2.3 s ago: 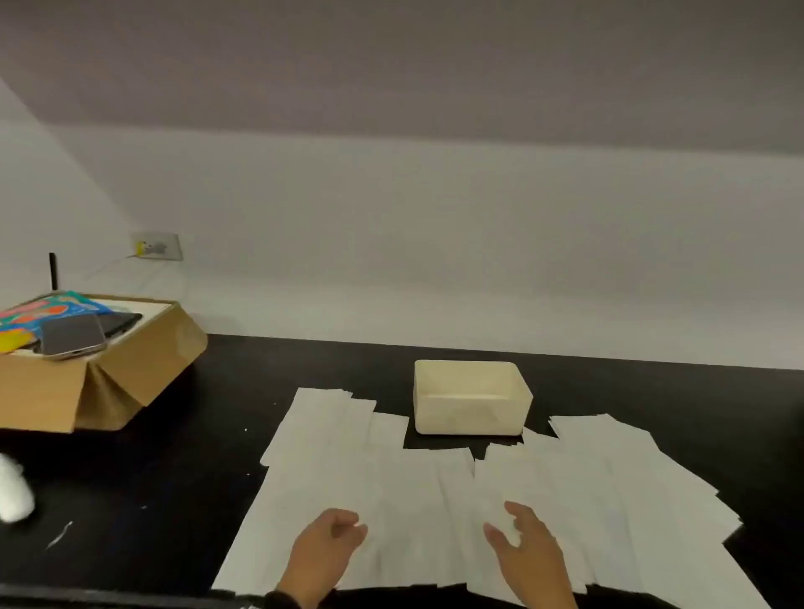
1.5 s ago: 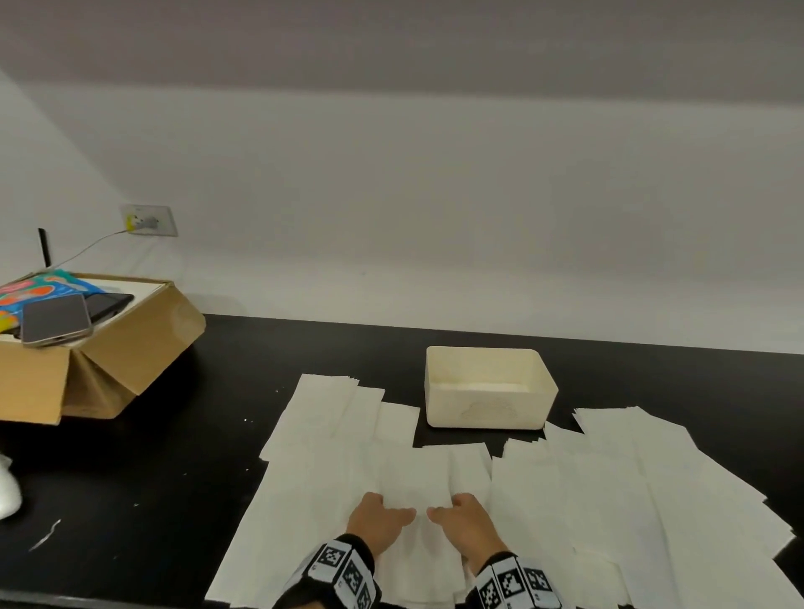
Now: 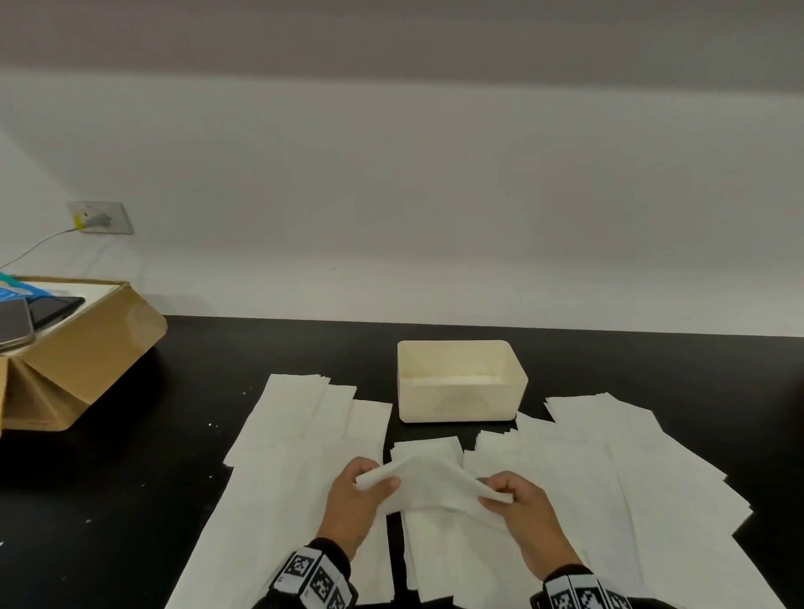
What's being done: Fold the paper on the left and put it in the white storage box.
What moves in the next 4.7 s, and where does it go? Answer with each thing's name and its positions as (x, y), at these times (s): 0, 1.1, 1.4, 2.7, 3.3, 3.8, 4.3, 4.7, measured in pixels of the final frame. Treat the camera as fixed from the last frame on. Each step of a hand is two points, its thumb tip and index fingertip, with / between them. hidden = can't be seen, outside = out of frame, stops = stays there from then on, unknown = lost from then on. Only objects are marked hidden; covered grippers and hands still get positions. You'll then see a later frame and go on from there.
white paper sheets: (432, 483) (456, 358) (458, 363) (456, 380) stops
white paper sheets: (436, 534) (436, 534) (436, 534) (436, 534) (434, 491) (437, 492) (413, 434) (451, 453)
left hand: (396, 483)/(381, 481) (408, 353)/(396, 325) (414, 353)/(416, 352) (405, 376)/(401, 372) (426, 495)/(407, 481) (428, 476)/(426, 475) (408, 438)/(416, 416) (400, 466)/(398, 446)
right hand: (483, 506)/(481, 498) (505, 354)/(512, 320) (505, 354)/(488, 349) (473, 383)/(473, 377) (441, 496)/(451, 476) (443, 496)/(461, 472) (434, 477)/(442, 451) (497, 461)/(502, 442)

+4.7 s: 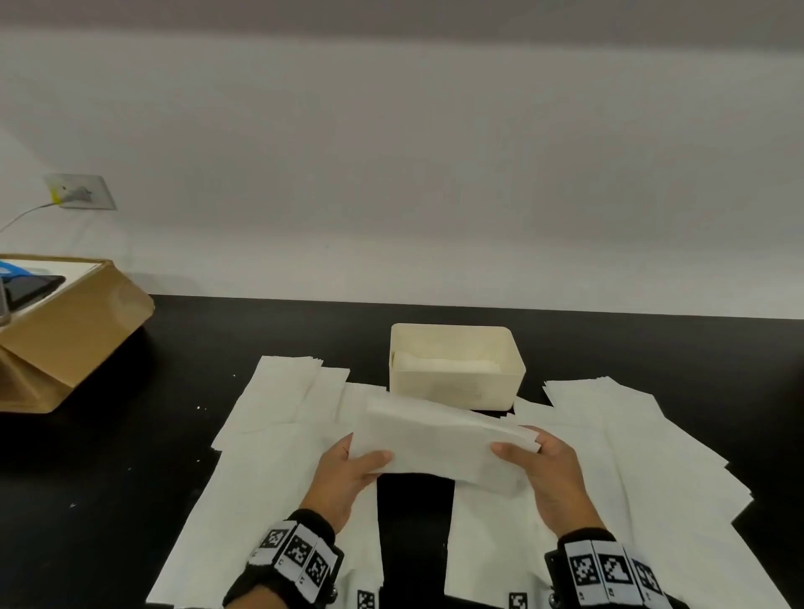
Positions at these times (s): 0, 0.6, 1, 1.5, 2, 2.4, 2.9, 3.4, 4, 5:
white paper sheets: (442, 442) (446, 457) (445, 462) (442, 460) (450, 408) (454, 340) (452, 358) (448, 368) (441, 364) (441, 364)
white paper sheets: (349, 521) (349, 521) (349, 521) (349, 521) (349, 521) (349, 521) (349, 521) (349, 521) (349, 521) (334, 502)
left hand: (390, 454)/(389, 432) (406, 453)/(396, 435) (413, 459)/(403, 446) (421, 466)/(410, 441) (408, 393)/(393, 374) (407, 332)/(407, 312) (409, 344)/(409, 344) (423, 361)/(414, 362) (396, 343)/(391, 338) (328, 482)/(303, 474)
right hand: (491, 449)/(497, 430) (481, 460)/(490, 443) (474, 473)/(484, 456) (468, 481)/(478, 457) (495, 404)/(501, 385) (506, 330)/(489, 309) (486, 356)/(481, 363) (478, 363)/(476, 373) (463, 339)/(457, 335) (339, 490)/(352, 483)

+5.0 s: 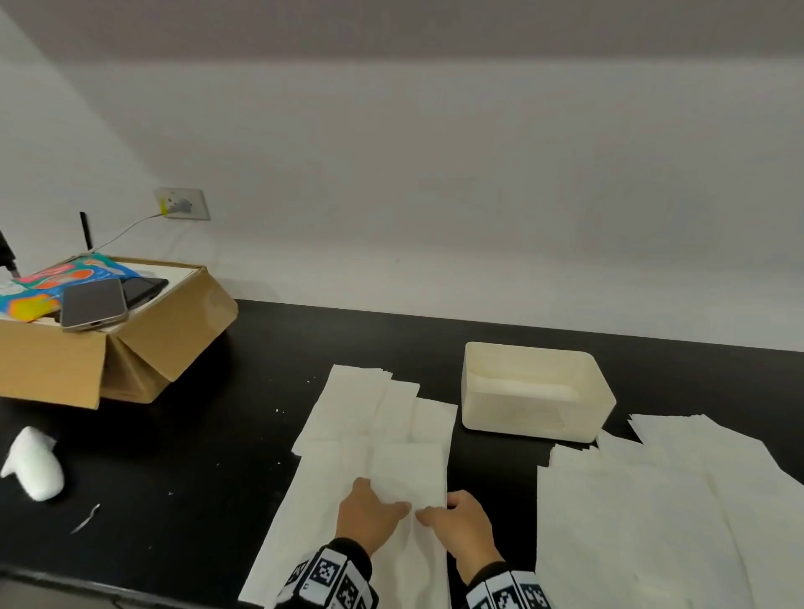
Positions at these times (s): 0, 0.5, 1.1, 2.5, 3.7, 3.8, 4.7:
white paper sheets: (410, 521) (423, 509) (506, 504) (545, 363) (530, 387) (530, 380) (530, 366)
left hand: (406, 500)/(379, 488) (427, 489)/(419, 475) (455, 517)/(449, 493) (497, 358)/(478, 333) (500, 368)/(497, 359) (498, 369)/(493, 356) (485, 347)/(469, 334)
right hand: (418, 510)/(431, 504) (419, 538)/(426, 492) (557, 513)/(560, 499) (598, 366)/(608, 340) (577, 367)/(560, 364) (580, 363)/(558, 352) (592, 362)/(580, 345)

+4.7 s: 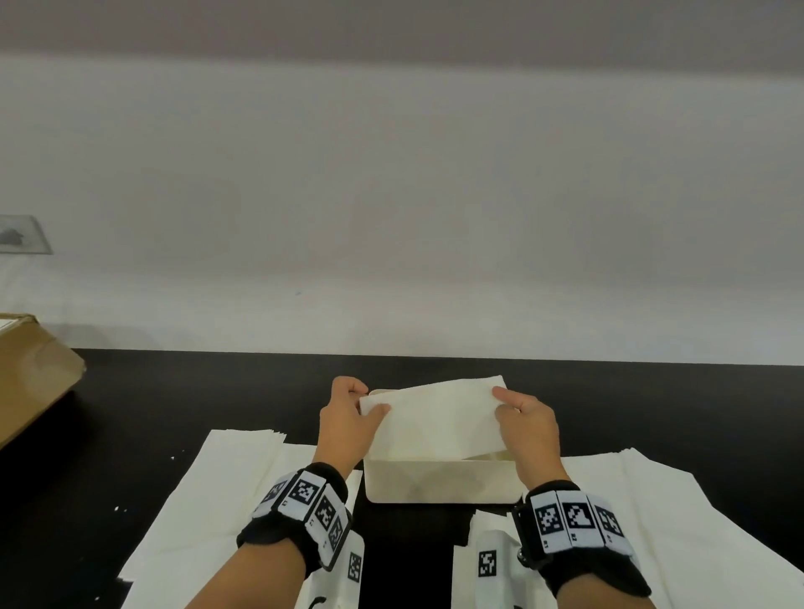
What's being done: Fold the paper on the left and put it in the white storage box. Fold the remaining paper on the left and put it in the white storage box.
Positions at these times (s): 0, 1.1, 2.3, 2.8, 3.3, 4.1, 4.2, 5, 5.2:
white paper sheets: (436, 421) (430, 455) (430, 455) (430, 455) (430, 455) (430, 455) (430, 455) hidden hidden
white paper sheets: hidden hidden outside outside outside outside outside (364, 565) (416, 459)
left hand: (383, 399)/(363, 385) (377, 404)/(391, 396) outside/(176, 602) outside/(157, 569) (268, 577)/(260, 572) (336, 583)/(315, 563) (335, 580)/(315, 567) (348, 477)/(336, 453) (370, 407)/(347, 382)
right hand: (507, 409)/(495, 387) (443, 403)/(434, 395) outside outside (391, 588)/(392, 567) (424, 595)/(432, 567) (425, 585)/(429, 566) (454, 482)/(457, 459) (484, 414)/(496, 392)

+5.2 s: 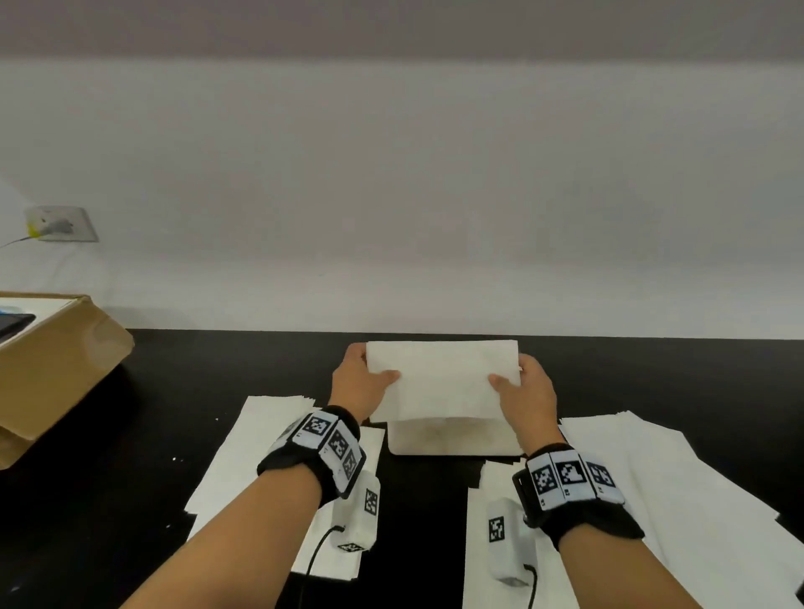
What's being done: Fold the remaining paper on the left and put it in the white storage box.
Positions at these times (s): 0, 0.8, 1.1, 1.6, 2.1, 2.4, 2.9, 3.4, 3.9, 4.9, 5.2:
white paper sheets: (443, 379) (461, 393) (457, 400) (454, 401) stops
white paper sheets: (207, 521) (207, 521) (207, 521) (207, 521) (207, 521) (222, 538) (247, 568) (253, 559) (363, 502) (429, 511) (429, 494)
left hand: (394, 367)/(372, 348) (412, 383)/(416, 396) (415, 391)/(410, 396) (414, 394)/(409, 399) (422, 365)/(416, 361) (361, 358)/(356, 352) (249, 524)/(195, 510) (244, 560)/(229, 542) (315, 512)/(313, 504) (390, 513)/(367, 462) (384, 499)/(380, 482)
right hand: (493, 373)/(503, 356) (500, 388)/(492, 397) (491, 394)/(489, 404) (489, 401)/(487, 408) (453, 361)/(454, 366) (379, 333)/(386, 345) (278, 509)/(290, 475) (266, 531)/(296, 455) (406, 466)/(406, 456) (463, 523)/(461, 482) (470, 491)/(472, 478)

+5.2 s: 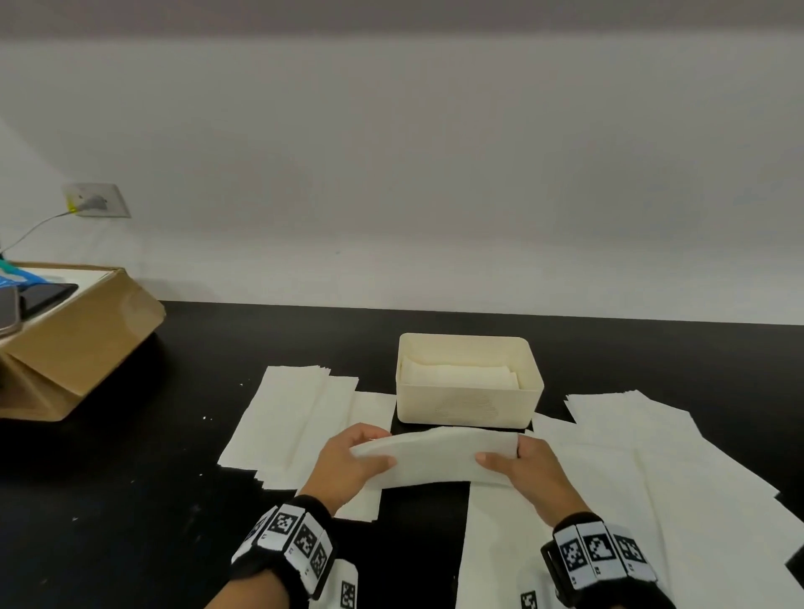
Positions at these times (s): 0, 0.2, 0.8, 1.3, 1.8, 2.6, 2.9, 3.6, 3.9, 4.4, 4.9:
white paper sheets: (436, 457) (439, 455) (464, 353) (458, 376) (459, 375) (459, 375) (459, 375) (459, 375) (459, 375) (459, 375) hidden
white paper sheets: (500, 534) (500, 534) (500, 534) (500, 534) (500, 534) (517, 514) (509, 520) (465, 474) (458, 487) (462, 475) (470, 346)
left hand: (393, 459)/(390, 443) (393, 462)/(387, 445) (410, 343)/(403, 325) (420, 360)/(420, 374) (436, 350)/(435, 343) (498, 482)/(472, 457) (501, 510)/(466, 473) (440, 452)/(434, 437) (419, 480)/(413, 468) (417, 481)/(403, 455) (421, 348)/(406, 333)
right hand: (474, 455)/(477, 444) (480, 452)/(482, 442) (516, 346)/(530, 315) (498, 369)/(493, 377) (481, 344)/(484, 336) (541, 478)/(553, 463) (504, 513)/(526, 494) (499, 502)/(505, 499) (505, 486)/(513, 474) (514, 490)/(517, 472) (531, 353)/(537, 329)

